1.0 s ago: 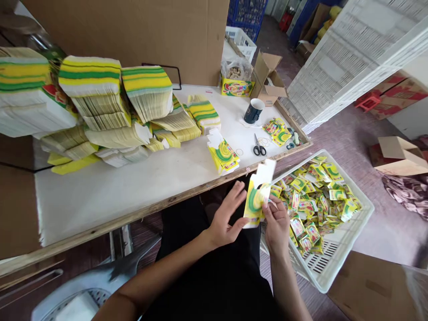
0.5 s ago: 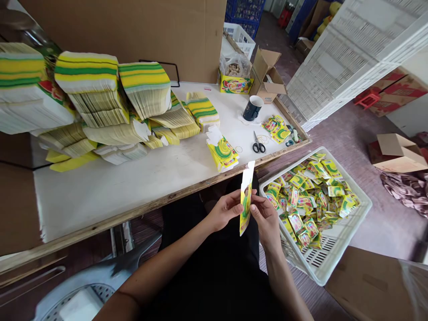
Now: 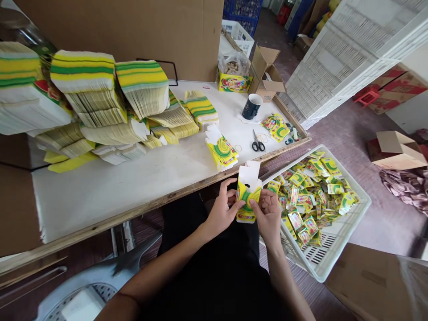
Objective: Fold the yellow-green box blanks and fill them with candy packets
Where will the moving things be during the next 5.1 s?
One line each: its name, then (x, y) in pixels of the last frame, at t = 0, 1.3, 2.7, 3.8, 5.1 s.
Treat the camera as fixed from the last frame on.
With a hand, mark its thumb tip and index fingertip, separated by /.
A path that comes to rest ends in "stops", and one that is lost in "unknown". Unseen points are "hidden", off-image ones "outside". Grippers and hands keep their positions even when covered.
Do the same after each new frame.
yellow-green paper box: (248, 196) (246, 210) (306, 207) stops
yellow-green paper box: (222, 147) (222, 147) (226, 155) (240, 190) (248, 214)
left hand: (247, 200)/(238, 180) (248, 208)/(247, 190) (226, 173)/(233, 166) (235, 195)/(239, 178) (248, 216)/(245, 189)
right hand: (251, 200)/(257, 193) (249, 203)/(254, 193) (252, 196)/(247, 195) (248, 202)/(251, 195) (259, 204)/(256, 202)

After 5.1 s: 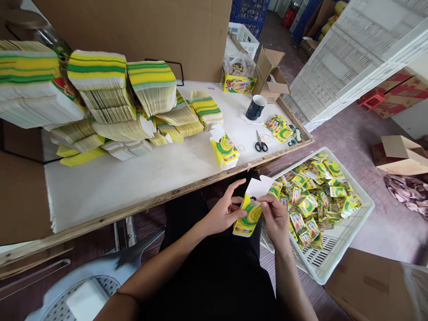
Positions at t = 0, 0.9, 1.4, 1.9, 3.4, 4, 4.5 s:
yellow-green paper box: (225, 147) (225, 147) (225, 148) (269, 186) (251, 214) (250, 208) (252, 211)
left hand: (251, 214)/(248, 188) (255, 210)/(255, 194) (232, 164)/(234, 157) (250, 218)/(262, 208) (252, 216)/(250, 196) (249, 209)/(253, 191) (255, 211)/(257, 191)
right hand: (262, 203)/(259, 201) (260, 201)/(259, 193) (274, 199)/(273, 196) unknown

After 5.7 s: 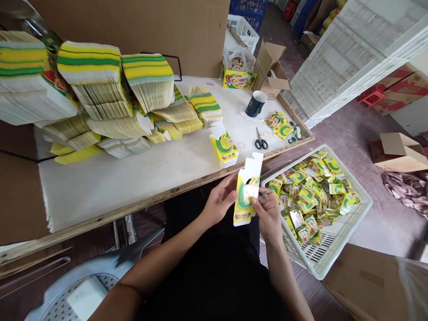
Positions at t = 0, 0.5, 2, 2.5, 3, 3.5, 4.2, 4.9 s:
yellow-green paper box: (247, 192) (238, 192) (248, 209) hidden hidden hidden hidden hidden
yellow-green paper box: (225, 144) (225, 144) (225, 144) (225, 144) (224, 146) (223, 145) (244, 187) (245, 185)
yellow-green paper box: hidden hidden hidden hidden hidden (225, 146) (256, 178) (226, 144)
left hand: (238, 196)/(241, 174) (239, 194)/(246, 187) (249, 208)/(250, 188) (246, 181)/(245, 163) (228, 165)/(229, 156) (221, 157)/(226, 156) (241, 186)/(242, 181) (240, 184)/(252, 179)
right hand: (253, 197)/(258, 190) (244, 200)/(246, 195) (251, 201)/(256, 191) (288, 195)/(295, 192) (261, 195)/(260, 193) (259, 197)/(254, 196) (254, 193)/(250, 196) (250, 193)/(250, 188)

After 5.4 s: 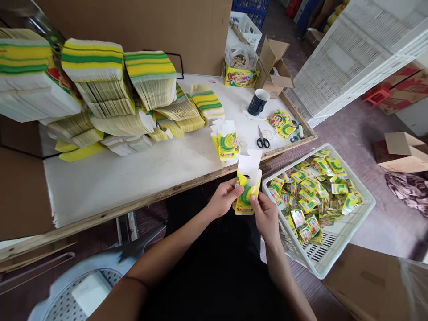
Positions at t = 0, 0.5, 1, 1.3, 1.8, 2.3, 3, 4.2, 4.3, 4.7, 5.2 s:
yellow-green paper box: (247, 187) (251, 193) (252, 210) (249, 203) (250, 208) hidden hidden hidden hidden hidden hidden
yellow-green paper box: (228, 142) (228, 142) (228, 142) (228, 142) (228, 142) (228, 141) (237, 157) (246, 187) (249, 192) (249, 211) (246, 204)
left hand: (247, 187)/(253, 185) (249, 199)/(245, 176) (253, 212)/(252, 185) (249, 205)/(252, 185) (252, 207)/(252, 186) (239, 169)/(237, 150) (232, 183)/(240, 176) (244, 194)/(234, 171) (245, 199)/(241, 174) (249, 212)/(247, 192) (245, 204)/(250, 185)
right hand: (250, 196)/(246, 198) (255, 196)/(263, 180) (265, 196)/(261, 188) (256, 203)/(256, 188) (254, 198)/(255, 186) (298, 193)/(304, 190) (269, 188)/(260, 184) (250, 197)/(256, 187) (251, 198)/(261, 181) (262, 196)/(257, 195) (253, 200)/(255, 186)

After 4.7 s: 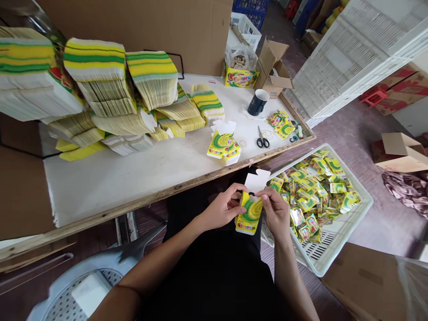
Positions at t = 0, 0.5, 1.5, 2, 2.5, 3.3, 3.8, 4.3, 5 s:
yellow-green paper box: (220, 142) (220, 142) (220, 143) (250, 185) (242, 189) (248, 190) (251, 204) (248, 199) hidden
left hand: (250, 210)/(248, 191) (247, 202)/(251, 184) (218, 152)/(212, 145) (241, 187)/(249, 179) (244, 191)/(251, 182) (246, 191)/(236, 176) (250, 202)/(248, 183) (248, 198)/(255, 184) (244, 170)/(241, 151)
right hand: (263, 195)/(258, 194) (254, 199)/(256, 185) (281, 193)/(280, 190) (255, 193)/(261, 188) (248, 195)/(249, 190) (253, 195)/(262, 180) (263, 193)/(260, 193) (253, 195)/(255, 183) (292, 188)/(303, 185)

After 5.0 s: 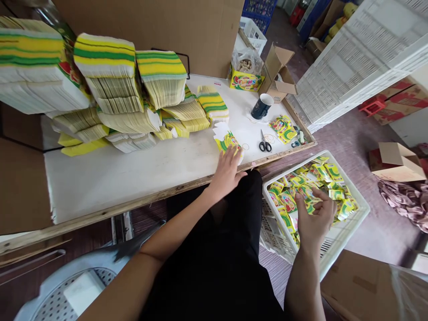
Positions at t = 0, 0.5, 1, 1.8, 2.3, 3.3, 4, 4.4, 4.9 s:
yellow-green paper box: (227, 143) (260, 178) (247, 192) (252, 189) (254, 206) (253, 205) hidden hidden hidden
yellow-green paper box: hidden (230, 146) (230, 146) (230, 146) (230, 146) (230, 146) (230, 144) (272, 179) (247, 187)
left hand: (247, 174)/(245, 154) (244, 196)/(256, 187) (246, 191)/(260, 182) (251, 190)/(242, 172) (253, 205)/(251, 186) (254, 203)/(256, 186) (230, 162)/(235, 158) (247, 206)/(258, 198) (243, 193)/(255, 185)
right hand: (294, 194)/(305, 192) (271, 190)/(264, 187) (255, 196)/(259, 190) (255, 194)/(259, 191) (266, 194)/(262, 193) (261, 194)/(259, 185) (276, 193)/(272, 191) (264, 190)/(261, 189) (253, 194)/(256, 187)

